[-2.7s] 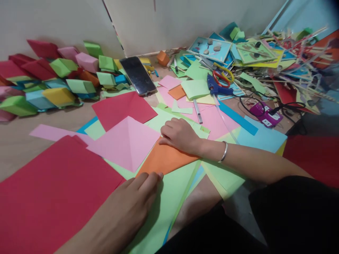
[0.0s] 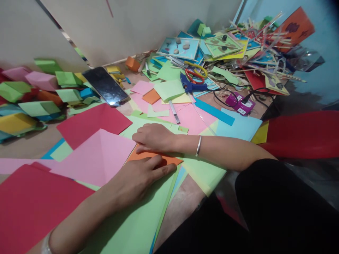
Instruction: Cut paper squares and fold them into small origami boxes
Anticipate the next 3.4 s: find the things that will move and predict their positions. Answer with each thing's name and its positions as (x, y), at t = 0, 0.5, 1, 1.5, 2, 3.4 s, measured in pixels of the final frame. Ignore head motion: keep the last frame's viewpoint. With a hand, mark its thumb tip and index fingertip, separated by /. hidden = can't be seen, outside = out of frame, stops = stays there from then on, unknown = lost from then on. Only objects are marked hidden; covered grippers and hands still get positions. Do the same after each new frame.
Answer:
folded orange paper triangle: (151, 157) (147, 155) (138, 169) (145, 170) (144, 169) (138, 171)
left hand: (155, 172)/(174, 167) (158, 169)/(181, 162) (157, 183)/(168, 171) (91, 231)/(107, 210) (87, 213)/(97, 218) (116, 175)/(108, 171)
right hand: (135, 150)/(140, 144) (135, 149)/(139, 143) (135, 145)/(140, 144) (137, 143)/(145, 145) (137, 143)/(143, 144) (142, 141)/(132, 148)

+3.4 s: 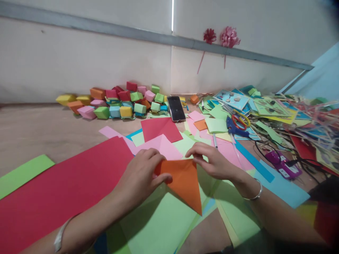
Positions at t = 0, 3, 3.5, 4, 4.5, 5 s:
folded orange paper triangle: (184, 179) (173, 165) (170, 163) (171, 167) (172, 171) (172, 169)
scissors with red and yellow handles: (237, 120) (237, 115) (259, 107) (204, 153) (196, 156) (197, 158)
left hand: (167, 173)/(163, 167) (177, 143)/(176, 147) (171, 135)/(170, 139) (174, 142)/(172, 143) (182, 152)/(179, 146) (179, 146)/(177, 148)
right hand: (195, 157)/(187, 159) (234, 118)/(237, 115) (240, 109)/(238, 105) (190, 166)/(195, 141) (185, 169)/(190, 145) (186, 171)/(190, 150)

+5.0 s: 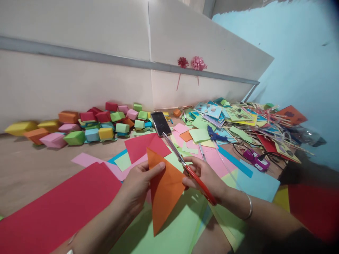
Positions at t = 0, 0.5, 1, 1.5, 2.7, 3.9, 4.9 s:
folded orange paper triangle: (166, 186) (161, 185) (158, 195) (158, 195) (160, 190) (159, 193) (160, 198)
scissors with red and yellow handles: (188, 170) (197, 184) (193, 194) (193, 194) (192, 192) stops
right hand: (180, 185)/(180, 163) (196, 195)/(185, 176) (188, 203)/(180, 187) (186, 204)/(182, 189) (183, 205)/(183, 186) (183, 204)/(182, 186) (181, 202)/(181, 184)

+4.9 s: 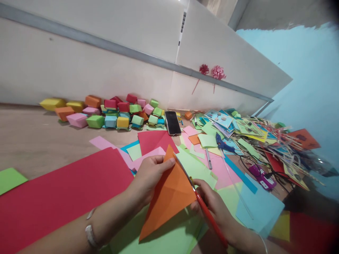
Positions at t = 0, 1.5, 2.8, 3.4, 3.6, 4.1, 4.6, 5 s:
folded orange paper triangle: (170, 192) (171, 195) (172, 200) (173, 200) (173, 200) (173, 189) (176, 168) (185, 156)
scissors with red and yellow handles: (197, 194) (196, 195) (197, 196) (198, 196) (198, 192) (199, 168) (197, 159) (207, 151)
left hand: (181, 158)/(177, 165) (183, 161)/(179, 168) (188, 167)/(182, 174) (186, 166)/(181, 173) (186, 163)/(180, 171) (183, 160)/(177, 163) (179, 163)/(179, 165) (173, 169)/(171, 152)
right hand: (189, 201)/(187, 185) (185, 201)/(186, 184) (189, 200)/(185, 186) (186, 200)/(186, 188) (190, 199)/(186, 187) (187, 182)/(193, 161) (189, 171)/(193, 155) (200, 156)/(204, 147)

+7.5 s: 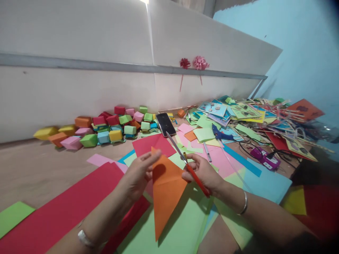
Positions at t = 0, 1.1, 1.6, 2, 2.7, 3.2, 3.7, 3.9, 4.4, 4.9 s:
folded orange paper triangle: (167, 187) (152, 181) (155, 183) (154, 195) (153, 198) (154, 197) stops
scissors with red and yellow handles: (189, 168) (184, 175) (201, 155) (192, 181) (192, 184) stops
left hand: (164, 150)/(163, 153) (164, 154)/(158, 154) (164, 156)/(161, 155) (168, 161)/(165, 157) (167, 163)/(165, 154) (167, 163)/(165, 154) (168, 163)/(167, 155) (168, 163)/(166, 155) (168, 166)/(167, 156) (167, 170)/(168, 156)
right hand: (181, 178)/(183, 160) (175, 185)/(173, 175) (190, 162)/(192, 156) (183, 194)/(180, 185) (182, 197)/(185, 195) (182, 195)/(184, 191) (179, 197)/(182, 188) (178, 197)/(182, 189) (181, 198)/(183, 192) (184, 198)/(182, 191)

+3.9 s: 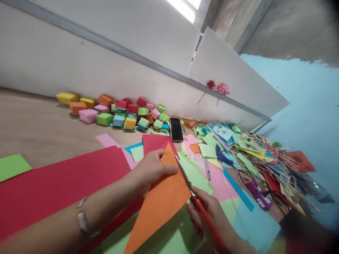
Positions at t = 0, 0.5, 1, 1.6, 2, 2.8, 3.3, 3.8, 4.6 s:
folded orange paper triangle: (164, 197) (163, 198) (163, 200) (164, 200) (165, 203) (166, 205) (167, 208) (167, 208) (169, 213)
left hand: (186, 168)/(180, 160) (185, 170)/(181, 161) (183, 174)/(181, 161) (185, 175)/(181, 162) (186, 175)/(180, 162) (189, 176)/(182, 164) (188, 180)/(185, 168) (189, 180)/(186, 169) (188, 184)/(187, 172)
right hand: (181, 205)/(181, 198) (182, 207)/(184, 202) (184, 208)/(182, 200) (184, 207)/(181, 199) (186, 209)/(179, 198) (186, 207)/(179, 195) (188, 212)/(179, 193) (187, 210)/(179, 192) (184, 201)/(179, 187)

